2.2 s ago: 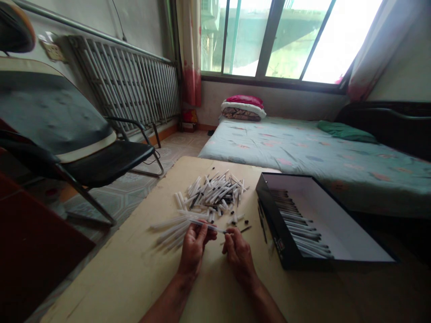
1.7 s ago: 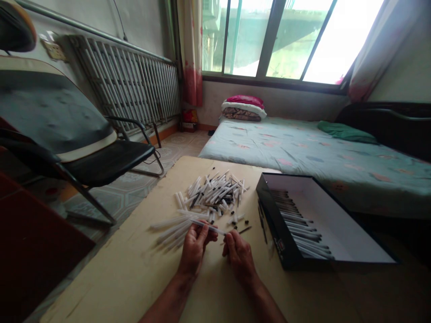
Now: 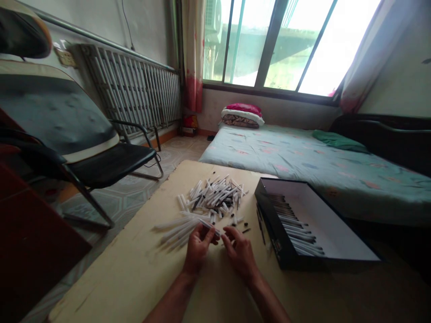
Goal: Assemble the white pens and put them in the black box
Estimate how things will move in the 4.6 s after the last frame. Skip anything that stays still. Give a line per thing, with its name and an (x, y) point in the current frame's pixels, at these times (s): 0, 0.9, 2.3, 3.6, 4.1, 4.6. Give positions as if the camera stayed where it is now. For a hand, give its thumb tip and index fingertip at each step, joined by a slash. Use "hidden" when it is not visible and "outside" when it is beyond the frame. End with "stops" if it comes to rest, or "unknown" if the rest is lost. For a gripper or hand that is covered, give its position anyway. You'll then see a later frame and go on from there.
white pen: (211, 228) (252, 224) (215, 234) (287, 210) (288, 215) hidden
left hand: (215, 228)/(213, 228) (229, 222)/(232, 220) (211, 222)/(213, 225) (207, 218)/(209, 219) stops
right hand: (226, 234)/(223, 230) (251, 232)/(246, 229) (223, 246)/(219, 251) (300, 212)/(296, 214) (299, 210)/(295, 210) (296, 213)/(298, 209)

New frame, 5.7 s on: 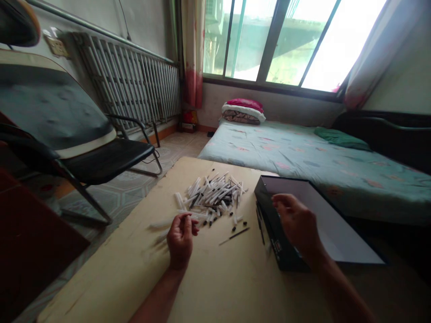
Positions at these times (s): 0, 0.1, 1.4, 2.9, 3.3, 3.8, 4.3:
black ink refill: (235, 235) (235, 235) (235, 235) (236, 229) (236, 244) (213, 229) hidden
left hand: (191, 217)/(192, 216) (190, 217)/(191, 216) (207, 222)/(211, 227) (201, 218)/(202, 219) stops
right hand: (278, 203)/(273, 199) (251, 214)/(246, 212) (220, 241)/(216, 237) (239, 228)/(236, 232) (237, 250)/(237, 246) (228, 236)/(226, 232) (238, 232)/(231, 230)

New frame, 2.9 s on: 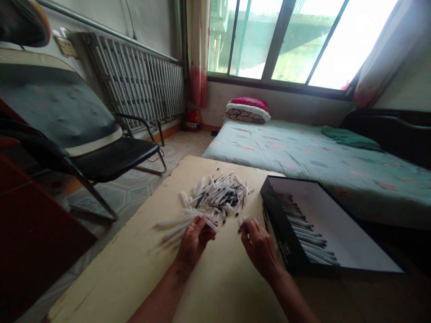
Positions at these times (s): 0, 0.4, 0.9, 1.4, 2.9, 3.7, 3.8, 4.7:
black ink refill: (242, 231) (246, 247) (220, 230) hidden hidden hidden hidden hidden
left hand: (207, 218)/(208, 219) (206, 220)/(208, 219) (206, 221)/(208, 220) (209, 220)/(210, 219) (217, 223)/(215, 223) stops
right hand: (246, 229)/(242, 233) (245, 252)/(245, 249) (235, 237)/(232, 233) (244, 233)/(237, 230) (233, 234)/(230, 237) (232, 234)/(229, 237) (234, 234)/(230, 246) (232, 233)/(228, 239)

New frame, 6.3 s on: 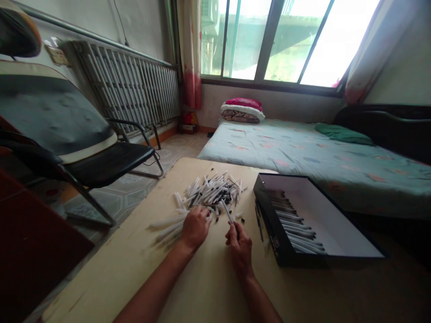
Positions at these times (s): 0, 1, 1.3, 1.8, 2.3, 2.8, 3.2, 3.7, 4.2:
white pen: (229, 216) (221, 220) (212, 223) (211, 223) (210, 228) (209, 230) (210, 231) (272, 195) (286, 208)
translucent pen cap: hidden (201, 213) (196, 217) (197, 216) (203, 220) (203, 222) (205, 223) (268, 183) (278, 207)
left hand: (210, 219)/(210, 218) (203, 215)/(200, 213) (197, 216)/(197, 214) (198, 215)/(196, 213) (202, 216)/(203, 213) (204, 217)/(206, 215) (204, 218)/(206, 215) (202, 219)/(202, 211) (195, 219)/(196, 213)
right hand: (232, 226)/(228, 225) (228, 229)/(225, 223) (225, 233)/(220, 228) (223, 234)/(218, 229) (216, 240)/(210, 239) (214, 239)/(209, 247) (214, 235)/(207, 246) (276, 211)/(271, 206) (295, 209)/(292, 212)

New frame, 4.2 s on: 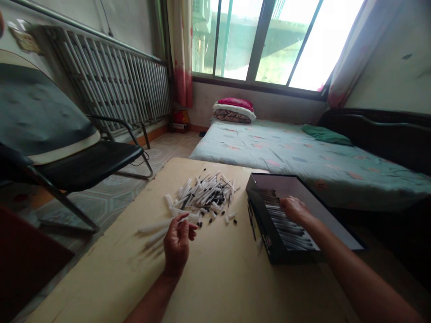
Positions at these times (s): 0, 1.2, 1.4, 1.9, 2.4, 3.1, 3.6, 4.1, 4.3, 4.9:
black ink refill: hidden hidden hidden hidden hidden hidden (236, 215) (235, 221) (236, 225) (223, 225)
left hand: (187, 222)/(188, 216) (182, 219)/(181, 214) (181, 219)/(181, 214) (179, 219)/(179, 213) (188, 224)/(194, 214) (189, 224)/(196, 220) (188, 224)/(196, 220) (194, 222)/(199, 218) (197, 226)/(204, 221) (194, 222)/(191, 213)
right hand: (285, 208)/(282, 210) (231, 206)/(228, 202) (225, 201)/(227, 197) (231, 212)/(229, 212) (227, 227)/(223, 225) (242, 222)/(246, 215) (243, 224)/(242, 215) (242, 226)/(240, 223) (242, 230)/(242, 233) (227, 230)/(226, 232)

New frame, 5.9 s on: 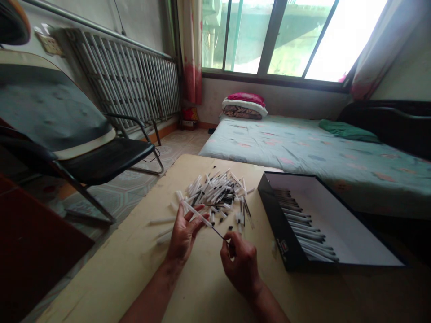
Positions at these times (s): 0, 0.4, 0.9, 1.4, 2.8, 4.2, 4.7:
white pen barrel: (197, 214) (211, 225) (198, 216) (203, 219) (206, 222) stops
left hand: (202, 216)/(187, 200) (216, 228)/(217, 225) (198, 218)/(198, 214) (208, 222)/(207, 218) (213, 225)/(212, 222) stops
right hand: (226, 244)/(224, 244) (242, 235)/(236, 229) (238, 232)/(231, 222) (235, 229)/(233, 230) (229, 231)/(226, 232) (228, 230)/(225, 241) (228, 230)/(225, 237)

